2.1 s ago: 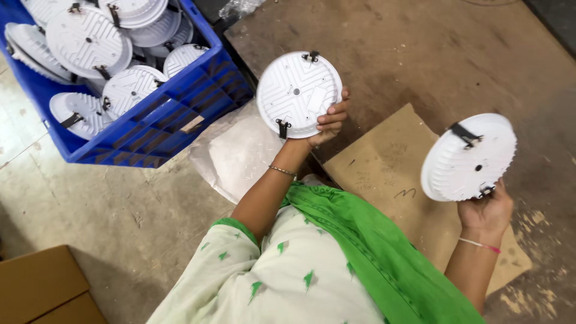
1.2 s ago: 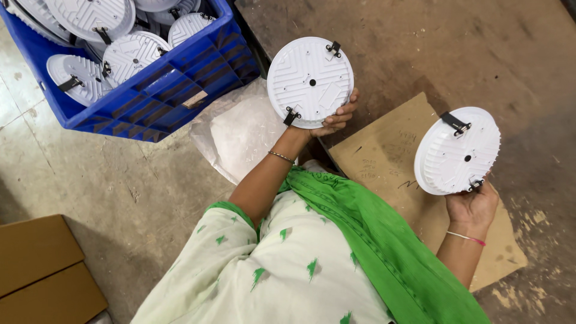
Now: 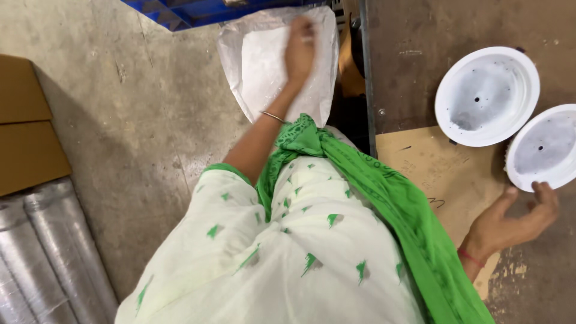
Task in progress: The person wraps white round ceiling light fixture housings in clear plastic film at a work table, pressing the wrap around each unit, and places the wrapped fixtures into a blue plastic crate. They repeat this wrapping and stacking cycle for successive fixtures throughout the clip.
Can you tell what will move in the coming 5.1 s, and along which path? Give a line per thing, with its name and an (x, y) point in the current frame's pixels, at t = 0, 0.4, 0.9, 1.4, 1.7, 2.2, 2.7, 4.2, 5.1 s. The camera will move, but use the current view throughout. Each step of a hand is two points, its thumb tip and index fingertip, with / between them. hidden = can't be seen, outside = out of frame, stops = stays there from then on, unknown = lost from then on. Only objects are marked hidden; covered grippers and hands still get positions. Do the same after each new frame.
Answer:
white round light housing: (546, 148) (546, 148) (546, 148) (546, 148) (546, 148) (546, 148) (546, 148) (456, 260) (448, 241)
clear plastic bag: hidden hidden (306, 32) (470, 114) (464, 195) (434, 181) (430, 187) (440, 180) (461, 195)
left hand: (318, 31)/(315, 21) (298, 105)/(281, 115) (314, 33)/outside (469, 187)/(485, 181) (419, 280)/(439, 282) (430, 141)/(420, 136) (433, 171)/(453, 155) (465, 223)/(485, 206) (466, 269)/(493, 256)
right hand: (508, 196)/(534, 188) (493, 208)/(492, 197) (490, 183)/(487, 175) (431, 154)/(457, 133) (458, 163)/(528, 156) (407, 217)/(486, 203) (391, 211)/(458, 200) (455, 289)/(456, 283) (421, 267)/(440, 255)

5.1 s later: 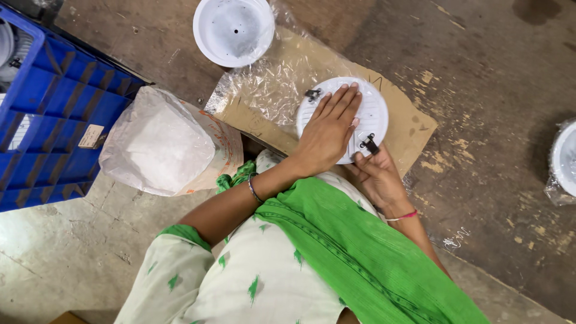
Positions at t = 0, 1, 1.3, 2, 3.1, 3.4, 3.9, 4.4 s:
white round light housing: (343, 120) (338, 88) (341, 86) (345, 87) (338, 155) (339, 158) (345, 158) (354, 161)
clear plastic bag: (281, 86) (341, 90) (345, 98) (352, 94) (337, 136) (337, 139) (345, 145) (355, 152)
left hand: (356, 122)/(359, 94) (384, 154)/(395, 123) (321, 148)/(335, 86) (329, 110)/(352, 102) (334, 97)/(345, 101) (334, 98)/(346, 104) (340, 118)/(348, 105) (356, 140)/(362, 130)
right hand: (358, 157)/(361, 134) (370, 130)/(358, 122) (365, 150)/(378, 140) (397, 160)/(399, 147) (351, 147)/(350, 126) (351, 145)/(353, 133) (362, 131)/(365, 131) (365, 130)/(361, 125)

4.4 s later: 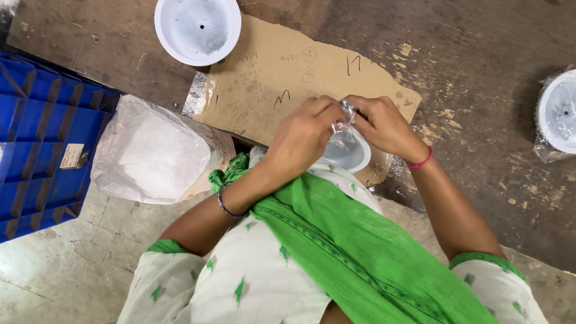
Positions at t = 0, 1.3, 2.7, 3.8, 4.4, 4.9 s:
white round light housing: (340, 147) (318, 149) outside stops
clear plastic bag: (340, 138) (324, 143) outside outside outside hidden
clear plastic bag: hidden hidden hidden hidden (18, 90) (154, 39)
left hand: (339, 126)/(343, 114) (323, 118)/(330, 97) (142, 174)/(141, 171) (135, 148)/(117, 144) (58, 103)/outside (129, 99)/(64, 54)
right hand: (348, 113)/(343, 108) (339, 139)/(328, 113) outside (350, 1)/(348, 1) (185, 91)/(178, 84) (239, 22)/(242, 20)

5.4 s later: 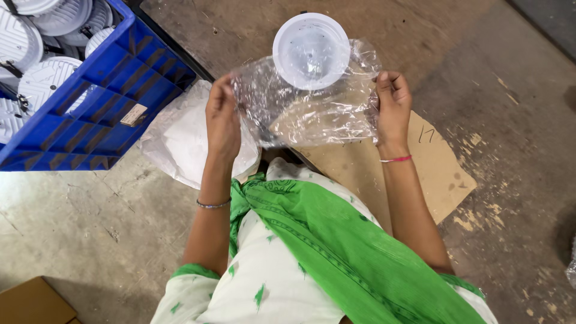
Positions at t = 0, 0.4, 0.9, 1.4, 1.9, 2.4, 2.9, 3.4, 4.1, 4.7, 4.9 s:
white round light housing: (311, 51) (311, 52) (362, 45) (402, 115) (363, 150) (360, 149) (366, 152) (389, 132) (389, 130) (397, 132) (382, 176)
clear plastic bag: (304, 97) (250, 104) (232, 73) (261, 64) (274, 98) (310, 106) (340, 109) (406, 137) (389, 140) (414, 138) (412, 158)
left hand: (230, 86)/(239, 77) (201, 106)/(203, 101) (204, 81)/(203, 43) (295, 45)/(307, 14) (335, 72)/(345, 74) (351, 132)/(380, 115) (382, 160)/(407, 139) (381, 196)/(430, 193) (356, 178)/(402, 153) (386, 142)/(410, 136) (383, 136)/(405, 128)
right hand: (381, 75)/(375, 82) (322, 75)/(323, 68) (374, 74)/(379, 61) (438, 147)/(433, 139) (406, 167)/(395, 157) (401, 172)/(390, 160) (407, 173)/(397, 164) (410, 164)/(409, 147) (415, 186)/(434, 170) (469, 188)/(474, 181) (447, 168)/(448, 155)

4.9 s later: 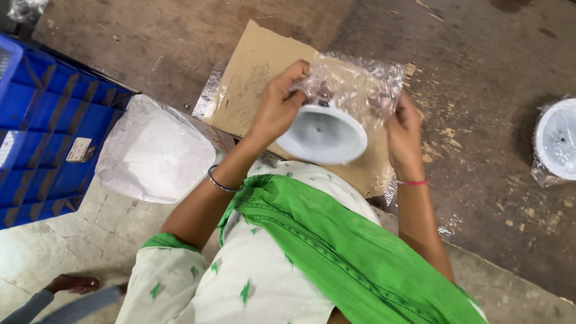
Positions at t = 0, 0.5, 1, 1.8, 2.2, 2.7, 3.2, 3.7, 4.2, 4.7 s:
white round light housing: (321, 134) (322, 145) (323, 150) (322, 152) (328, 149) (329, 149) (323, 157) (332, 158) (327, 160) (320, 162)
clear plastic bag: (342, 106) (325, 120) (320, 130) (322, 136) (325, 134) (325, 136) (323, 143) (337, 149) (329, 152) (322, 158)
left hand: (303, 93)/(318, 78) (308, 81)/(326, 84) (313, 88)/(333, 85) (323, 109)/(317, 101) (325, 119)/(315, 114) (331, 128)/(321, 111) (322, 125)/(325, 113) (350, 171)/(339, 131) (329, 135)/(324, 115) (317, 142)/(320, 130)
right hand: (382, 106)/(380, 93) (346, 121)/(337, 114) (336, 134)/(341, 126) (336, 137)/(339, 130) (338, 133)/(348, 130) (335, 130)/(342, 125) (336, 133)/(332, 127) (346, 132)/(340, 125) (341, 134)/(339, 131) (340, 143)/(329, 132)

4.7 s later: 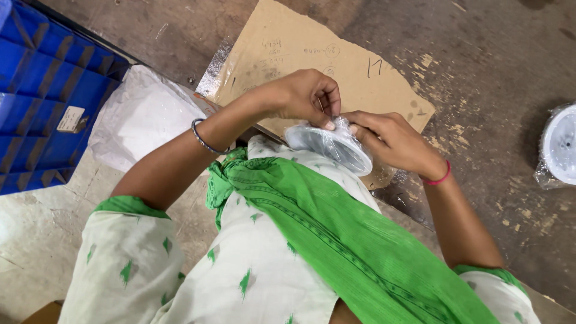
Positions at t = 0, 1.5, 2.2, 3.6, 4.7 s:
white round light housing: (329, 149) (321, 139) (226, 12) outside outside
clear plastic bag: (331, 146) (325, 135) (226, 6) outside outside
left hand: (328, 129)/(332, 116) (332, 110)/(335, 100) (204, 12)/outside outside outside
right hand: (352, 131)/(341, 118) (347, 131)/(343, 103) (260, 85)/(232, 65) (297, 76)/(297, 61) (229, 69)/(229, 53)

